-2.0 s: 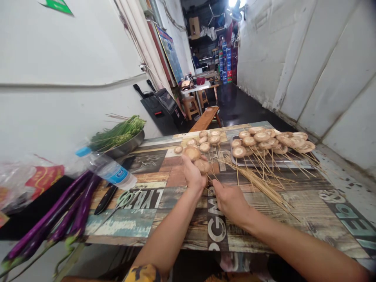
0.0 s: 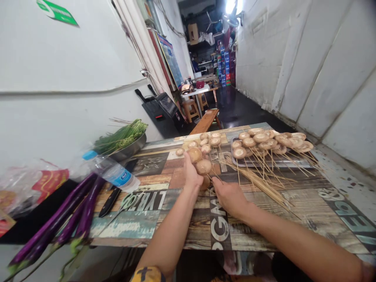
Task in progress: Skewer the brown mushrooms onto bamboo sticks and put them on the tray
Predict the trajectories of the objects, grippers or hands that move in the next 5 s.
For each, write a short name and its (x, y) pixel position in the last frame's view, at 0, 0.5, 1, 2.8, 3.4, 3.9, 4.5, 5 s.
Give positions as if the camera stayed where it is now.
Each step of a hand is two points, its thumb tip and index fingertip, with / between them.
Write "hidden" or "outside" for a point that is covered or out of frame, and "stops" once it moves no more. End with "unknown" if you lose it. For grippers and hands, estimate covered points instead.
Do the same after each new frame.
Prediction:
two-mushroom skewer: (200, 162) (207, 165) (200, 162) hidden (157, 164) stops
skewer with two brown mushroom caps: (203, 184) (203, 184) (203, 184) (203, 184) (203, 184) (203, 184) (175, 173) (176, 159)
brown mushroom: (180, 151) (180, 151) (180, 151) (180, 151) (180, 153) (211, 201) (177, 187) (177, 169)
bamboo stick: hidden hidden hidden hidden hidden hidden (239, 175) (216, 182)
right hand: (219, 187)/(214, 185) (221, 187)/(217, 187) (220, 178)/(222, 181) (219, 195)/(222, 195) (244, 184)/(246, 189) (249, 184)/(250, 187) (251, 189)/(251, 190) (234, 209)/(234, 206)

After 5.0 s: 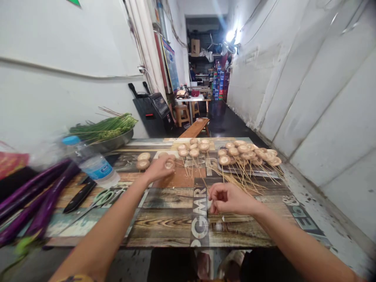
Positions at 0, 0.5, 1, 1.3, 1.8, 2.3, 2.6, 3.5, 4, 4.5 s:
brown mushroom: (169, 164) (191, 160) (183, 160) (183, 161) (184, 161) (187, 161) (189, 162) (193, 163) (185, 162) (184, 163)
bamboo stick: (203, 181) (203, 175) (196, 176) (197, 177) (197, 176) (198, 177) (199, 177) (197, 179) stops
left hand: (177, 169)/(174, 162) (188, 158)/(190, 156) (179, 159)/(183, 156) (179, 160)/(183, 157) (179, 160)/(183, 156) (182, 161)/(185, 158) (184, 161)/(187, 159) (187, 160)/(190, 160) (179, 158)/(182, 158) (178, 159)/(182, 157)
right hand: (217, 205)/(217, 203) (207, 182)/(205, 181) (206, 188)/(198, 182) (206, 189)/(198, 182) (206, 188)/(198, 183) (205, 189)/(199, 185) (206, 189)/(198, 187) (207, 193)/(201, 186) (206, 195)/(201, 187) unknown

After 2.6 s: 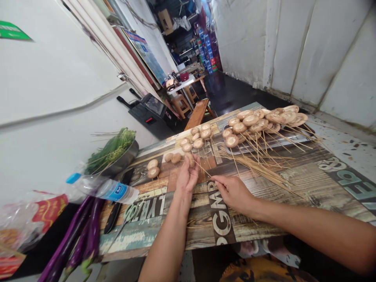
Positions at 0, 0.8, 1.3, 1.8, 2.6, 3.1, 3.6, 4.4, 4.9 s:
brown mushroom: (190, 159) (194, 159) (187, 160) (187, 161) (187, 161) (191, 161) (200, 162) (208, 168) (211, 167)
bamboo stick: (206, 172) (206, 174) (205, 174) (204, 173) (204, 172) (206, 172) (210, 170) (214, 174) (218, 173)
left hand: (187, 158)/(189, 155) (190, 157)/(193, 155) (182, 157)/(185, 156) (181, 158)/(184, 155) (181, 158)/(183, 155) (186, 158)/(188, 156) (197, 159)/(199, 159) unknown

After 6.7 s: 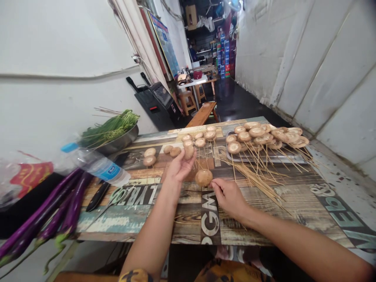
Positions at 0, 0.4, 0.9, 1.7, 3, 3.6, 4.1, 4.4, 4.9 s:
brown mushroom: (204, 177) (205, 176) (206, 173) (206, 172) (194, 162) (190, 160) (189, 160) (192, 160) (195, 161)
bamboo stick: (210, 182) (211, 181) (212, 178) (212, 177) (203, 173) (201, 170) (199, 172) (201, 171) (203, 173)
brown mushroom: (189, 152) (191, 153) (194, 154) (195, 156) (189, 150) (185, 150) (183, 150) (185, 150) (188, 151)
left hand: (184, 150)/(187, 146) (187, 151)/(189, 147) (191, 152)/(192, 148) (193, 151)/(196, 151) (181, 150)/(194, 147) (179, 150)/(189, 146) (177, 150)/(187, 147) (179, 150)/(189, 147) (183, 152)/(191, 149)
right hand: (214, 185)/(211, 192) (215, 183)/(211, 190) (215, 181)/(212, 188) (215, 179)/(214, 187) (240, 165)/(241, 170) (214, 187)/(211, 185) (217, 190)/(207, 180) stops

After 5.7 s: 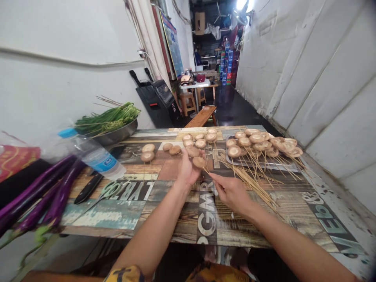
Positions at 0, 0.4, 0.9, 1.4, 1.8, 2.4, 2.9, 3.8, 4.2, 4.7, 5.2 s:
two-mushroom skewer: (147, 154) (147, 154) (147, 154) (147, 154) (147, 154) (147, 154) (147, 154) (147, 154) (148, 154) (156, 152) (183, 171)
brown mushroom: (199, 162) (200, 164) (207, 167) (199, 164) (208, 169) (198, 165) (203, 160) (201, 157) (195, 161) (190, 166) (193, 166)
bamboo stick: (206, 172) (206, 174) (205, 175) (205, 175) (204, 176) (202, 177) (209, 172) (210, 169) (205, 173) (201, 178) (202, 176)
brown mushroom: (193, 152) (194, 153) (201, 156) (193, 154) (203, 158) (193, 153) (195, 148) (194, 147) (187, 152) (181, 158) (185, 157)
left hand: (183, 148)/(196, 147) (185, 150)/(197, 150) (192, 153)/(203, 153) (184, 152)/(195, 151) (192, 154)/(206, 154) (184, 151)/(196, 146) (192, 147)/(195, 147) (166, 153)/(162, 150) (153, 167)/(149, 166) (162, 170)/(157, 167) (192, 182)/(183, 185)
right hand: (215, 182)/(208, 175) (215, 185)/(208, 178) (213, 184)/(209, 177) (213, 186)/(211, 190) (214, 184)/(212, 186) (206, 182)/(209, 178) (215, 175)/(211, 183) (215, 178)/(214, 182) (213, 181)/(210, 185) (211, 185)/(209, 185) (211, 185)/(210, 183)

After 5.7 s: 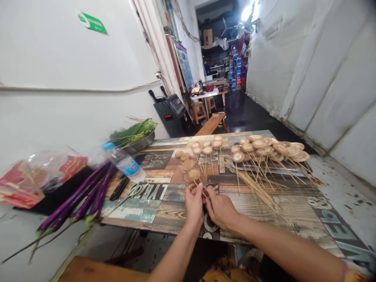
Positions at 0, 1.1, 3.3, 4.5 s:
two-mushroom skewer: (189, 176) (167, 173) (281, 143) hidden
brown mushroom: (195, 175) (173, 174) hidden hidden
bamboo stick: (201, 187) (182, 194) hidden hidden
brown mushroom: (189, 165) (169, 167) hidden hidden
bamboo stick: (204, 186) (184, 195) hidden hidden
left hand: (202, 182)/(196, 185) (181, 181)/(174, 181) (279, 164)/(281, 160) (222, 142)/(215, 141)
right hand: (207, 200)/(205, 190) (209, 196)/(207, 191) (310, 162)/(309, 165) (319, 148)/(315, 155)

